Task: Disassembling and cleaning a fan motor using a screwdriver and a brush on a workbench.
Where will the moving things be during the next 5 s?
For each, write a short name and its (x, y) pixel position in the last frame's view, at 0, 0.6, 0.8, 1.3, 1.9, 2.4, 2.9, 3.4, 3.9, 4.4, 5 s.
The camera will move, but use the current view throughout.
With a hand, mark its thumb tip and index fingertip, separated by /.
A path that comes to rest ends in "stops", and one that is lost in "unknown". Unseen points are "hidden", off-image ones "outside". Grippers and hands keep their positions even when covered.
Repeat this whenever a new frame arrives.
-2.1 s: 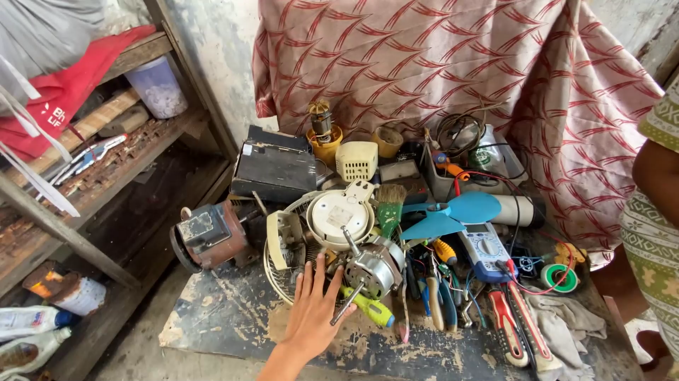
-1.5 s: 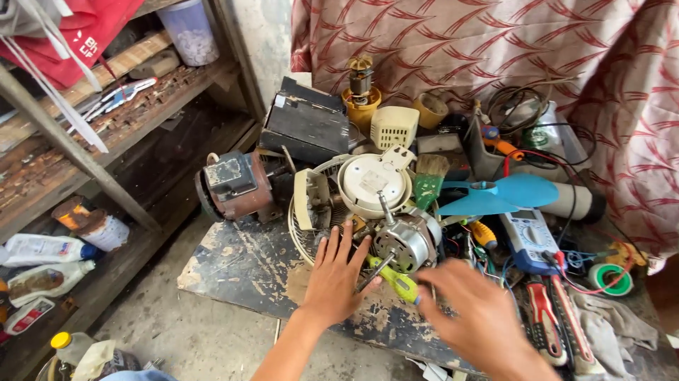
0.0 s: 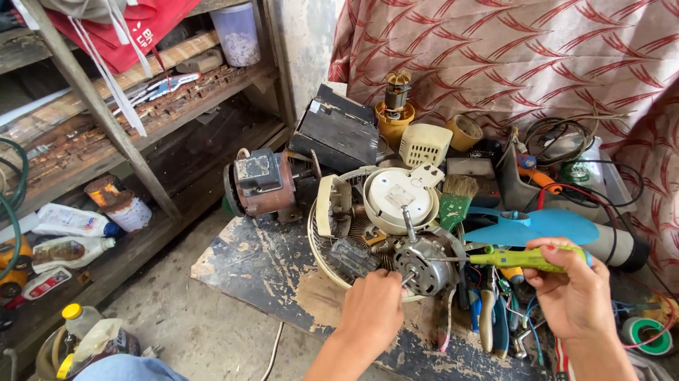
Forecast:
green-handled screwdriver: (509, 258) (506, 257) (506, 260) (510, 266) (515, 268) (520, 265) (522, 270) (522, 271) (510, 273) (498, 293) (503, 285)
left hand: (389, 303)/(394, 301) (380, 304)/(391, 296) (378, 302)/(392, 295) (433, 284)/(399, 247) (444, 283)/(402, 241) (443, 285)/(401, 242) (443, 285)/(402, 244) (442, 285)/(404, 242) (432, 282)/(400, 229) (419, 279)/(397, 235) (420, 280)/(405, 250)
right hand: (547, 251)/(538, 251) (542, 248)/(535, 249) (540, 250)/(538, 251) (547, 254)/(544, 256) (548, 257)/(545, 259) (534, 262)/(547, 260) (536, 266)/(551, 269) (534, 270)/(550, 274) (525, 269)/(535, 273) (505, 299)/(526, 301) (509, 293)/(530, 288)

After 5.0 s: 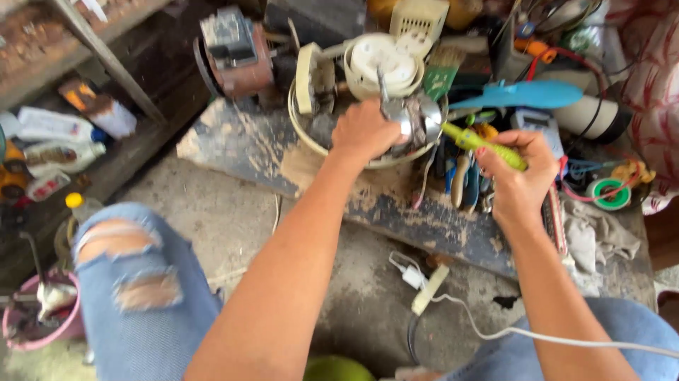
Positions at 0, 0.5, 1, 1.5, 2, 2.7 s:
green-handled screwdriver: (475, 143) (477, 144) (468, 141) (481, 127) (462, 150) (432, 116)
silver fan motor: (410, 121) (412, 116) (410, 116) (411, 110) (406, 114) (395, 119)
left hand: (395, 139)/(384, 115) (393, 136)/(383, 123) (395, 136)/(382, 122) (401, 121)/(388, 118) (399, 126)/(380, 109) (395, 144)/(372, 114)
right hand: (480, 147)/(499, 141) (482, 152)/(494, 148) (476, 144)/(484, 142) (487, 139)/(504, 131) (467, 165)/(474, 152) (420, 130)/(439, 110)

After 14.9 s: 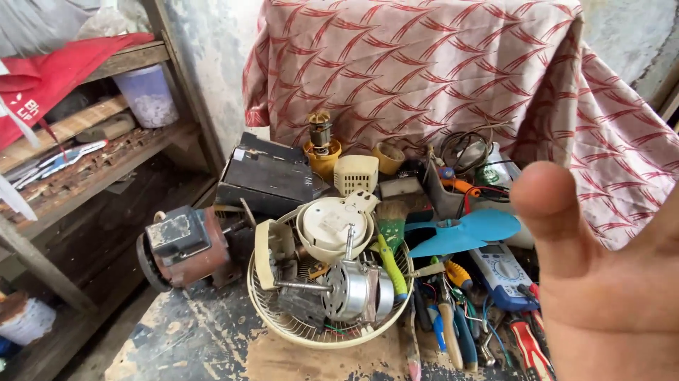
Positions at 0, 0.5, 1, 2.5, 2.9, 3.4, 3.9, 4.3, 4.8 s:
green-handled screwdriver: (389, 262) (389, 262) (389, 262) (392, 264) (383, 247) (413, 253) (411, 259) (373, 306) (411, 290)
silver fan motor: (356, 292) (356, 292) (356, 292) (379, 300) (379, 291) (374, 288) (376, 297) (357, 306) (373, 299)
right hand: (612, 191)/(581, 177) (655, 264)/(651, 206) (415, 300)/(417, 252) (404, 276)/(393, 269) (409, 273)/(387, 258) (404, 281)/(399, 271) (396, 290)/(397, 282) (383, 339)/(380, 304) (421, 310)/(418, 293)

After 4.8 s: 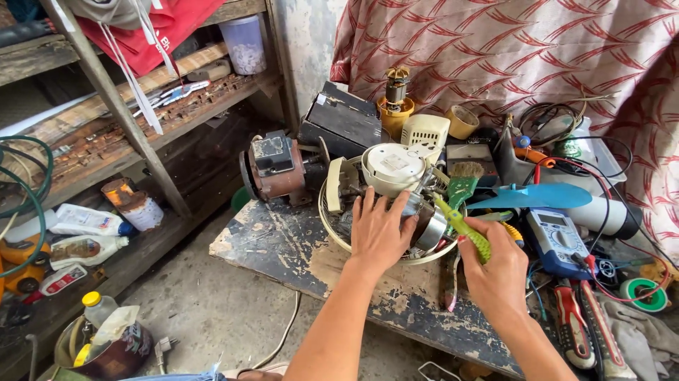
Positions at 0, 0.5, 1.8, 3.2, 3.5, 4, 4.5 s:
green-handled screwdriver: (458, 223) (461, 225) (460, 241) (491, 231) (491, 233) (490, 235) (491, 240)
right hand: (464, 238)/(465, 225) (467, 237)/(468, 226) (444, 238)/(456, 229) (492, 226)/(495, 223) (491, 227)/(493, 223) (489, 230)/(491, 225) (494, 238)/(496, 233)

